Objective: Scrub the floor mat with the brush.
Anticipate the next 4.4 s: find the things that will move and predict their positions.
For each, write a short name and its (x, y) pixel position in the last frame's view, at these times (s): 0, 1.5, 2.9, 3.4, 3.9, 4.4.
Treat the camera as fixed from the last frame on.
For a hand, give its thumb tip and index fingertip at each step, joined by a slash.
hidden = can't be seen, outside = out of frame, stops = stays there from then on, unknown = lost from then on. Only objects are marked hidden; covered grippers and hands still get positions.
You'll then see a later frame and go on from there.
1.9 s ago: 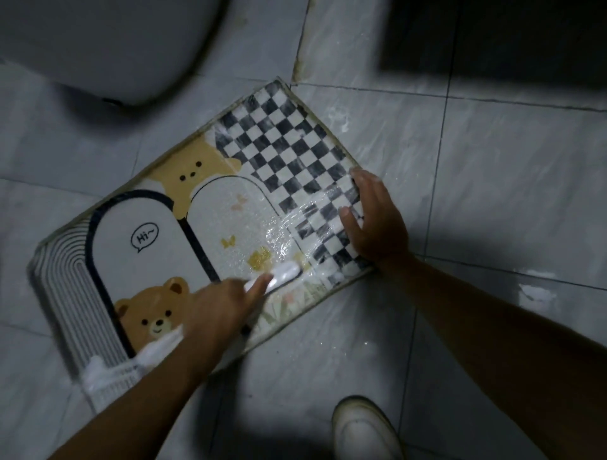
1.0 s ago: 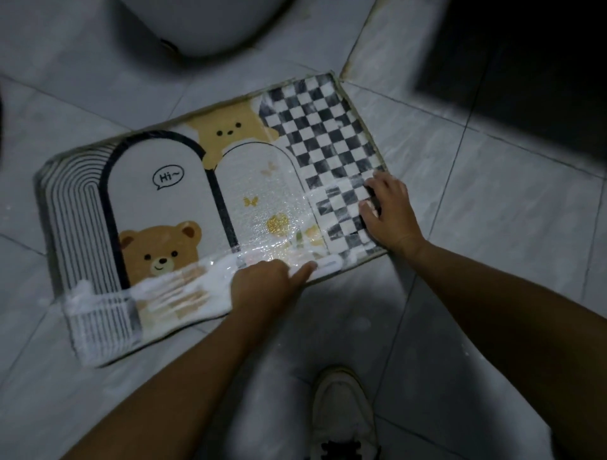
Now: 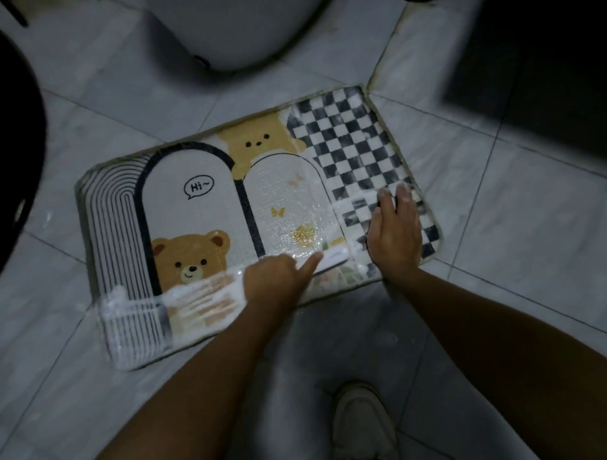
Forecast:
white scrub brush: (321, 259) (237, 310) (233, 290) (210, 286) (169, 326) (173, 340)
left hand: (321, 259)/(287, 285) (229, 311)/(229, 304) (227, 285)/(196, 319) (209, 283)/(175, 312) (164, 320)/(135, 349) (167, 331)/(147, 350)
right hand: (378, 210)/(387, 192) (376, 211)/(390, 191) (271, 295)/(277, 287) (269, 296)/(278, 287) (269, 295)/(280, 286) (273, 286)/(282, 285)

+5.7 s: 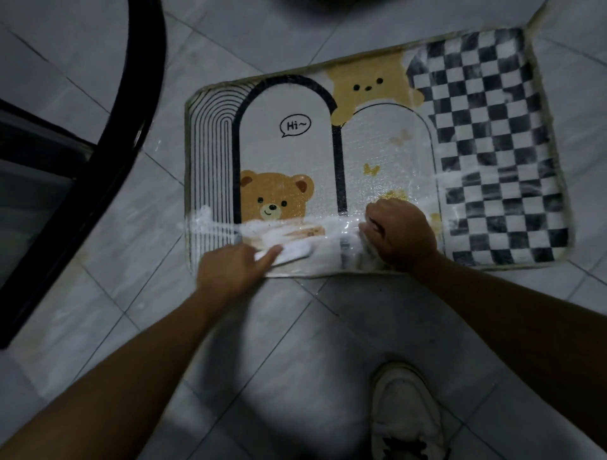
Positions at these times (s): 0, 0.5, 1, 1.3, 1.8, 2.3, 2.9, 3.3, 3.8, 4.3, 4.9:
white scrub brush: (282, 252) (279, 250) (278, 238) (233, 240) (225, 242) (255, 248) (279, 255) (247, 260) (251, 262) (223, 262) (195, 262)
left hand: (280, 250)/(251, 274) (276, 246)/(251, 274) (275, 234)/(242, 252) (232, 234)/(198, 257) (224, 238)/(191, 259) (253, 240)/(222, 264) (278, 250)/(248, 278) (245, 253)/(215, 278) (251, 255)/(214, 275) (220, 253)/(194, 275) (188, 255)/(173, 294)
right hand: (363, 217)/(375, 227) (322, 253)/(333, 251) (325, 257)/(338, 250) (327, 254)/(338, 251) (343, 221)/(346, 227) (352, 206)/(349, 214) (346, 204)/(348, 212) (336, 211)/(343, 219) (337, 215)/(341, 224) (318, 264)/(319, 255) (314, 272)/(314, 264)

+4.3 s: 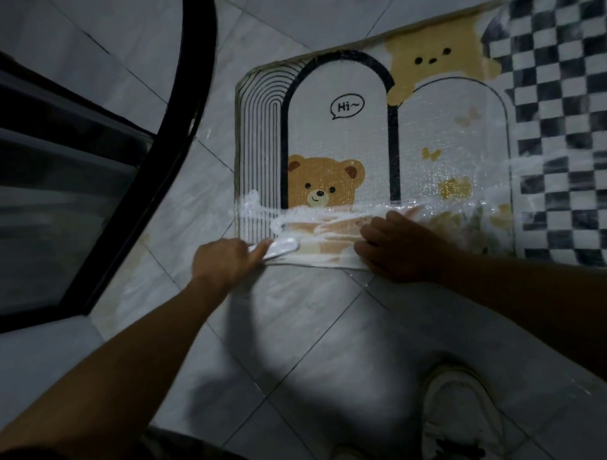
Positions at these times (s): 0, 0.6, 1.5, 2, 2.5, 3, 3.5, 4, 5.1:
white scrub brush: (271, 249) (245, 248) (258, 230) (278, 235) (311, 269) (318, 248) (304, 237) (279, 224) (270, 222)
left hand: (269, 240)/(244, 261) (238, 242)/(225, 278) (257, 231)/(271, 252) (282, 241)/(300, 262) (312, 271)/(329, 298) (319, 251)/(341, 276) (300, 237)/(320, 262) (281, 229)/(299, 248) (270, 224)/(282, 247)

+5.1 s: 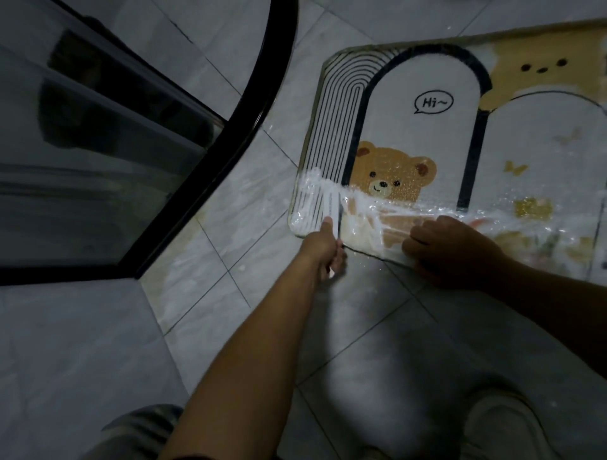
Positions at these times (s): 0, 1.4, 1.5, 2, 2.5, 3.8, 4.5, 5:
white scrub brush: (329, 216) (305, 204) (307, 215) (380, 233) (395, 235) (471, 256) (520, 240) (566, 245)
left hand: (328, 218)/(338, 242) (303, 203)/(303, 236) (307, 212)/(299, 242) (384, 220)/(342, 229) (398, 226)/(354, 239) (474, 248)/(414, 264) (521, 229)/(451, 248) (571, 235)/(489, 255)
right hand: (413, 261)/(421, 252) (406, 268)/(390, 242) (406, 260)/(396, 237) (413, 238)/(409, 216) (511, 219)/(546, 172) outside outside outside

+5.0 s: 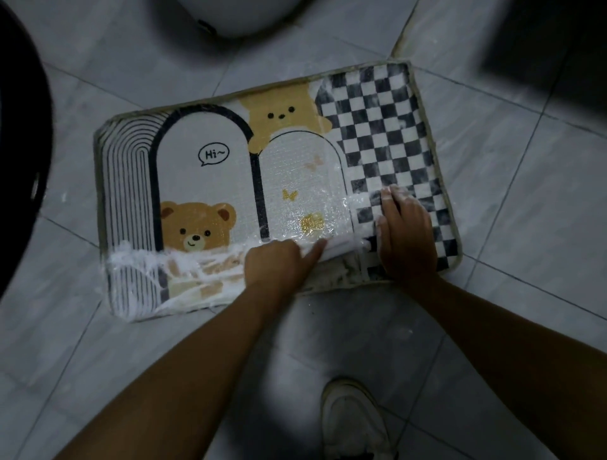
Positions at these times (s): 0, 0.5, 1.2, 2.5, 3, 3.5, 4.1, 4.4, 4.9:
bear-print floor mat: (269, 192) (269, 192) (338, 169) (353, 146) (348, 146) (348, 155) (344, 154) (345, 160) (345, 160)
white scrub brush: (330, 249) (191, 285) (357, 268) (226, 157) (230, 159) (226, 160) (230, 153) (286, 260) (221, 261)
left hand: (326, 242)/(290, 274) (192, 286)/(188, 303) (349, 280)/(345, 287) (255, 175)/(234, 190) (250, 185)/(233, 193) (256, 176)/(252, 200) (248, 160)/(237, 191) (279, 268)/(276, 282) (225, 270)/(207, 295)
right hand: (384, 214)/(390, 193) (292, 301)/(301, 275) (419, 225)/(422, 222) (377, 193)/(384, 212) (372, 184)/(387, 210) (378, 200)/(376, 218) (338, 287)/(321, 292) (344, 294)/(324, 298) (349, 304)/(337, 311)

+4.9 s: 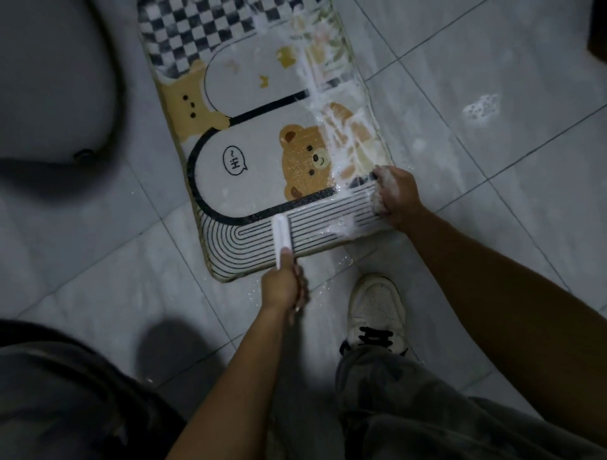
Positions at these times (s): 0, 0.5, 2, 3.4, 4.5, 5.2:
white scrub brush: (283, 245) (245, 258) (245, 272) (378, 221) (237, 260) (302, 235)
left hand: (291, 247)/(303, 271) (250, 261)/(266, 283) (245, 277)/(263, 300) (380, 222)/(380, 251) (239, 260)/(255, 287) (302, 234)/(311, 259)
right hand: (375, 172)/(375, 182) (328, 188)/(334, 190) (323, 185)/(336, 185) (366, 155)/(381, 154) (348, 165)/(356, 181) (353, 167)/(362, 176)

